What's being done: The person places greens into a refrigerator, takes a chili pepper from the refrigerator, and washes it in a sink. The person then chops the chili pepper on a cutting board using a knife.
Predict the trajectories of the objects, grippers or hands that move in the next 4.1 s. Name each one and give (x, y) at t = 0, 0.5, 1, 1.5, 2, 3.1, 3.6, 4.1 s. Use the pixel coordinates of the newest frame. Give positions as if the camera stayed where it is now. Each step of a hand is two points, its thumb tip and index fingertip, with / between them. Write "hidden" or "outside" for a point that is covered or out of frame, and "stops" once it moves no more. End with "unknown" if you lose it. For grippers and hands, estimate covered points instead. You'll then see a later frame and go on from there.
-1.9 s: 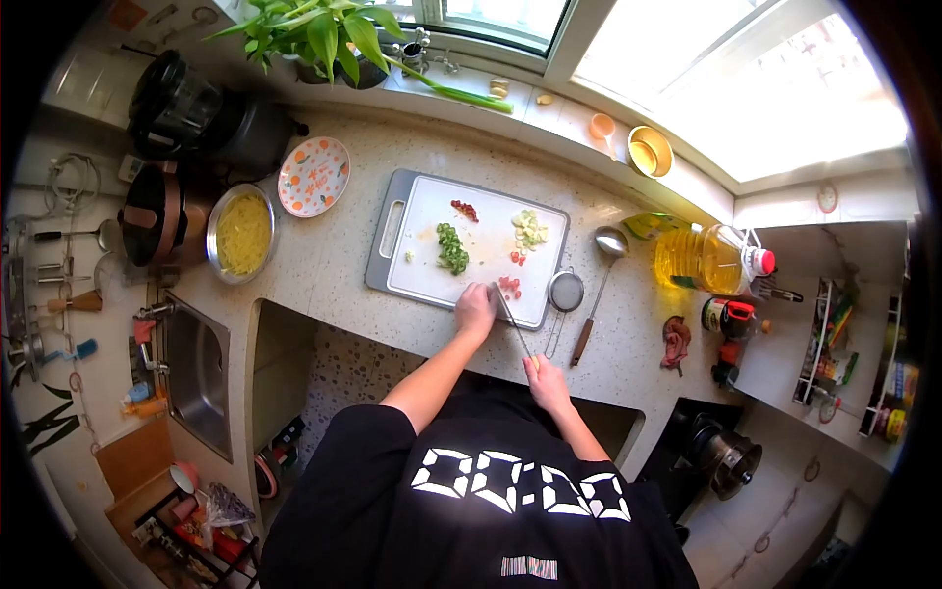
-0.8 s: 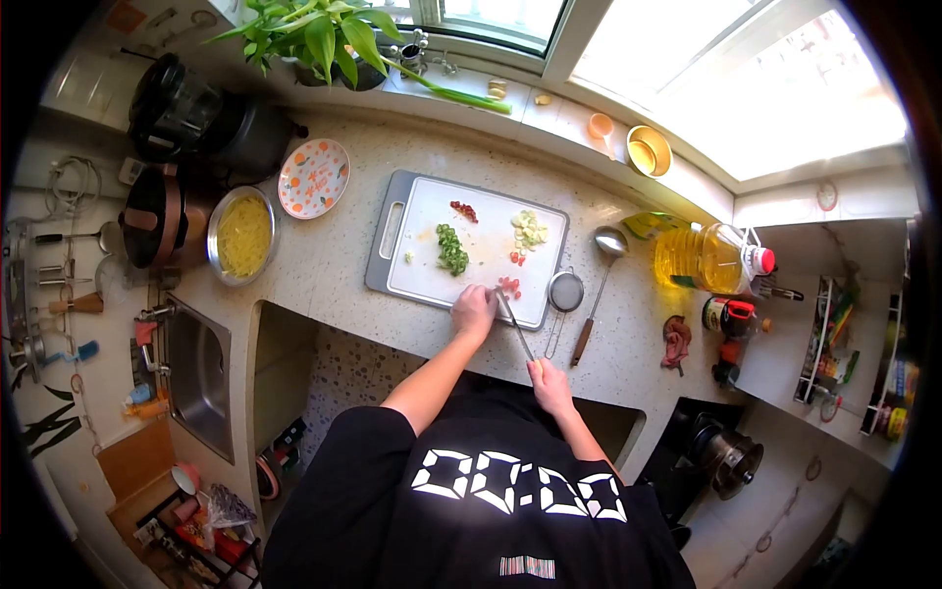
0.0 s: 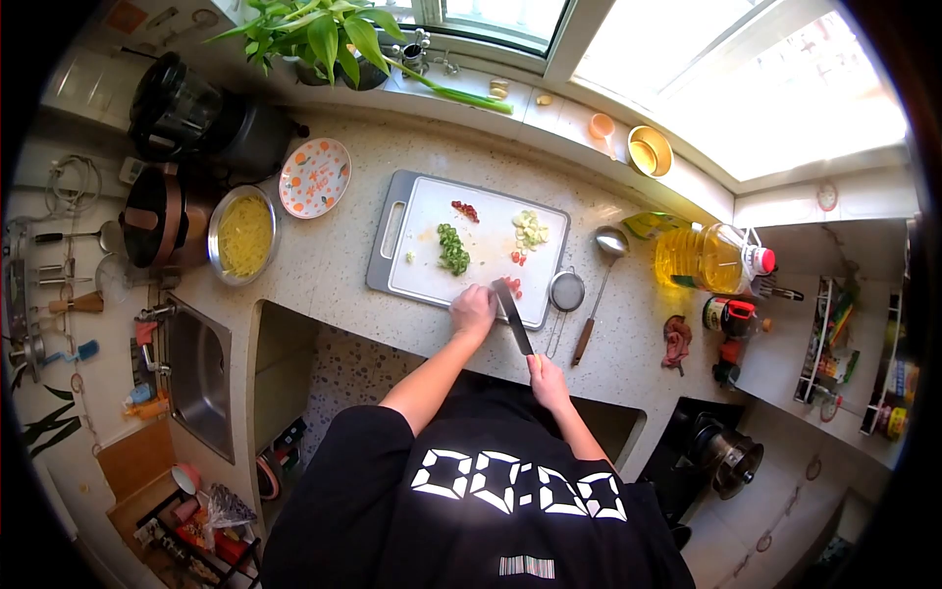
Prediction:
left hand: (494, 293)/(488, 298) (491, 295)/(487, 299) (490, 275)/(478, 273) (493, 272)/(473, 263) (494, 271)/(479, 261) (511, 284)/(499, 279) (500, 283)/(493, 275) (459, 291)/(453, 282)
right hand: (528, 358)/(536, 367) (528, 365)/(537, 373) (524, 365)/(532, 373) (521, 366)/(532, 370) (524, 360)/(532, 368) (543, 361)/(546, 375) (546, 364)/(546, 378) (554, 341)/(562, 349)

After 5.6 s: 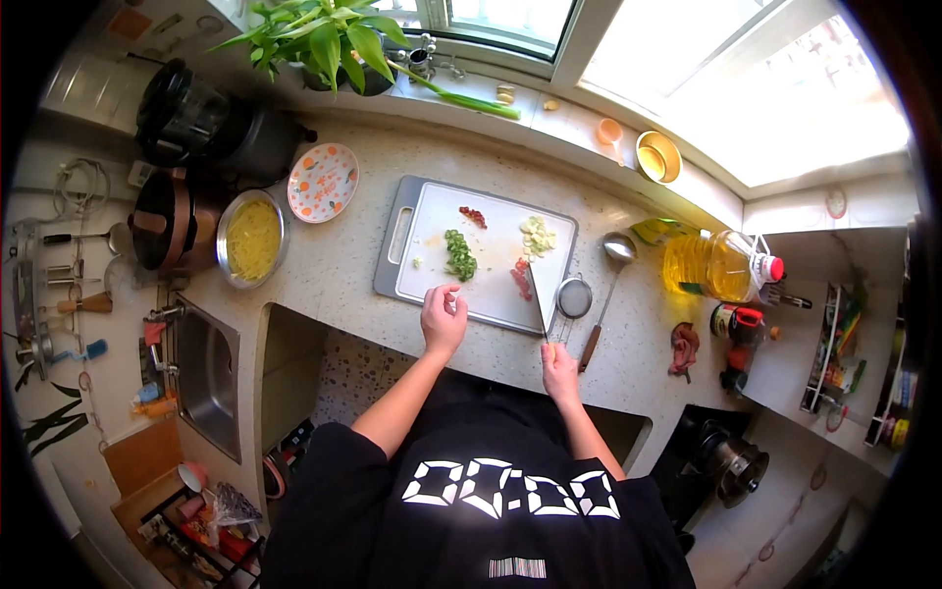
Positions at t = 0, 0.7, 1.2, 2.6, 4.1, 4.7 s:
cleaver with wooden handle: (542, 302) (516, 292) (515, 300) (497, 285) (486, 280) (430, 233)
chopped fresh red chili pieces: (521, 280) (500, 279) (479, 281) hidden (474, 276) (465, 274)
left hand: (460, 298)/(456, 289) (442, 295)/(437, 285) (424, 293)/(420, 285) (427, 301)/(419, 293) (414, 290)/(407, 281) (423, 302)/(409, 286)
right hand: (544, 345)/(549, 354) (522, 333)/(528, 341) (514, 343)/(519, 355) (529, 304)/(540, 321) (491, 321)/(495, 334) (427, 286)/(418, 294)

